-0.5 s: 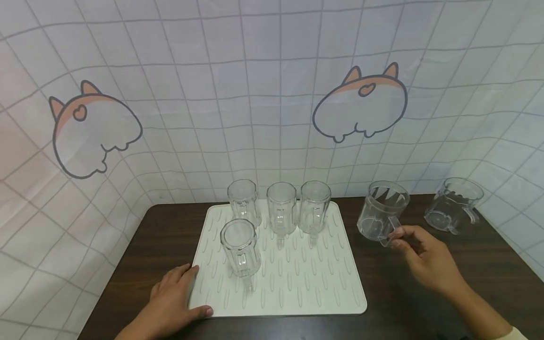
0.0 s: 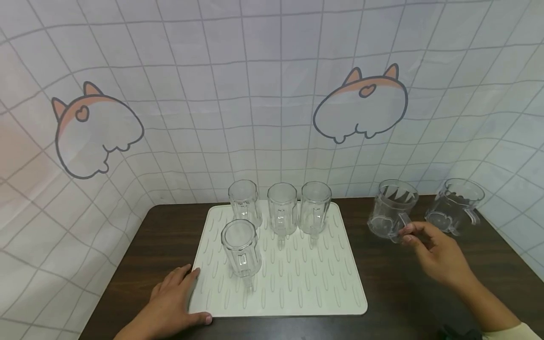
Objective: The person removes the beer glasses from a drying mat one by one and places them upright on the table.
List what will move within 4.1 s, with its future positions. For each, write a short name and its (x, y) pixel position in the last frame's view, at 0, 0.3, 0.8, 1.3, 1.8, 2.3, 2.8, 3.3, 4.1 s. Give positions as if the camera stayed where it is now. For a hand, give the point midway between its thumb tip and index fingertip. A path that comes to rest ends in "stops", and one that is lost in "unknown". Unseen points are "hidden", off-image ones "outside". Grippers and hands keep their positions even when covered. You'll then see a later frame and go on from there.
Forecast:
clear glass beer mug: (392, 210) (397, 208) (404, 206) (412, 207) (417, 209) (422, 209) stops
right hand: (397, 232) (402, 230) (411, 227) (420, 227) (426, 226) (430, 227) (432, 229) (439, 227) (369, 234)

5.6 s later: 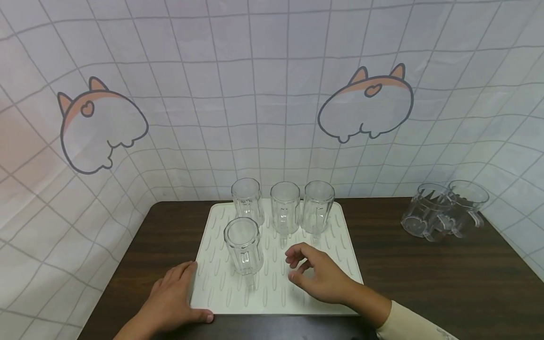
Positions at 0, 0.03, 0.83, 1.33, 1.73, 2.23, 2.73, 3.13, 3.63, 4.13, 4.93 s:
clear glass beer mug: (244, 246) (244, 246) (244, 246) (244, 246) (243, 246) (247, 246) (271, 246) (288, 245) (303, 245) (309, 244) (304, 246)
left hand: (208, 282) (208, 282) (208, 283) (208, 283) (208, 282) (208, 283) (208, 282) (209, 282) (208, 283) (226, 261) (255, 249)
right hand: (286, 261) (285, 262) (259, 273) (252, 275) (248, 273) (253, 273) (274, 273) (290, 272) (303, 273) stops

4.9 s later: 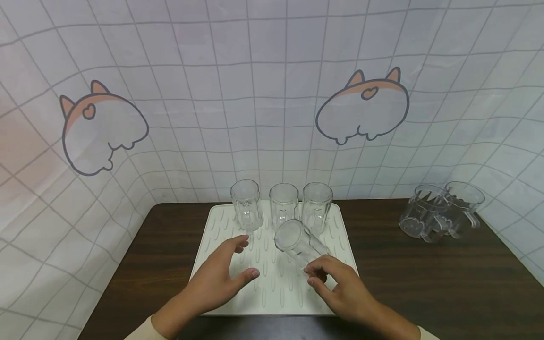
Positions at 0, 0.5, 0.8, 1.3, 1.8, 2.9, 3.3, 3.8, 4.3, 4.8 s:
clear glass beer mug: (303, 246) (302, 246) (301, 248) (297, 249) (294, 247) (291, 242) (291, 243) (288, 245) (300, 247) (321, 242)
left hand: (254, 250) (266, 246) (271, 242) (280, 240) (276, 244) (276, 250) (281, 253) (283, 256) (277, 254) (257, 261)
right hand: (305, 272) (304, 271) (303, 273) (301, 276) (303, 269) (310, 258) (302, 264) (294, 274) (305, 274) (325, 269)

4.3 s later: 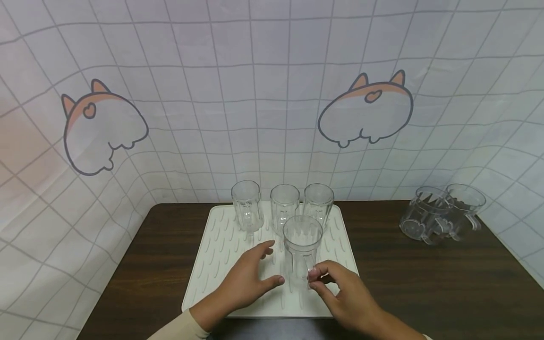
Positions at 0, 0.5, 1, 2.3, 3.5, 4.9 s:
clear glass beer mug: (302, 249) (323, 244) (343, 238) (381, 219) (392, 216) (395, 214)
left hand: (278, 255) (258, 262) (232, 262) (208, 271) (202, 276) (202, 278)
right hand: (307, 276) (327, 272) (348, 265) (384, 242) (394, 236) (406, 235)

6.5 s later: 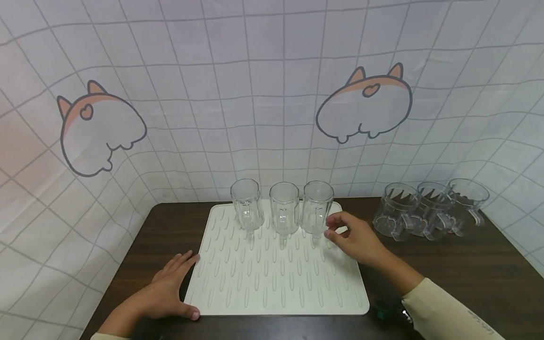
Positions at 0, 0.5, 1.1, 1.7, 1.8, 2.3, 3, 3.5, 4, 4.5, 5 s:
clear glass beer mug: (316, 208) (316, 208) (318, 209) (323, 221) (324, 223) (328, 230) (327, 234) (324, 236) (320, 238) (317, 237) (315, 239)
right hand: (323, 225) (315, 226) (317, 230) (324, 242) (325, 245) (329, 254) (330, 261) (328, 262) (324, 263) stops

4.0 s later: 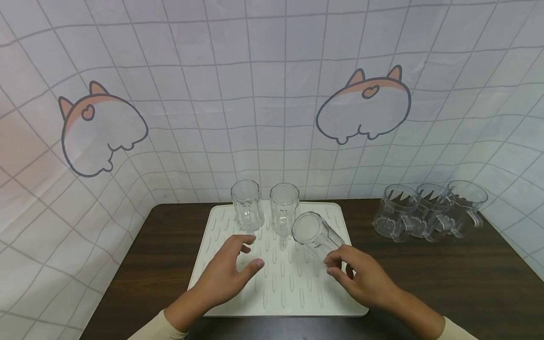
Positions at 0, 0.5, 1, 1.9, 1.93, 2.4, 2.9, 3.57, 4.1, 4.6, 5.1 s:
clear glass beer mug: (320, 239) (316, 238) (315, 240) (309, 243) (309, 243) (309, 239) (309, 238) (308, 241) (308, 242) (309, 244) (320, 240)
left hand: (260, 246) (272, 247) (284, 241) (292, 236) (292, 237) (288, 243) (287, 247) (291, 254) (296, 255) (297, 255) (286, 255)
right hand: (324, 264) (323, 264) (321, 266) (318, 269) (318, 268) (327, 254) (333, 247) (324, 263) (319, 267) (315, 271) (327, 266)

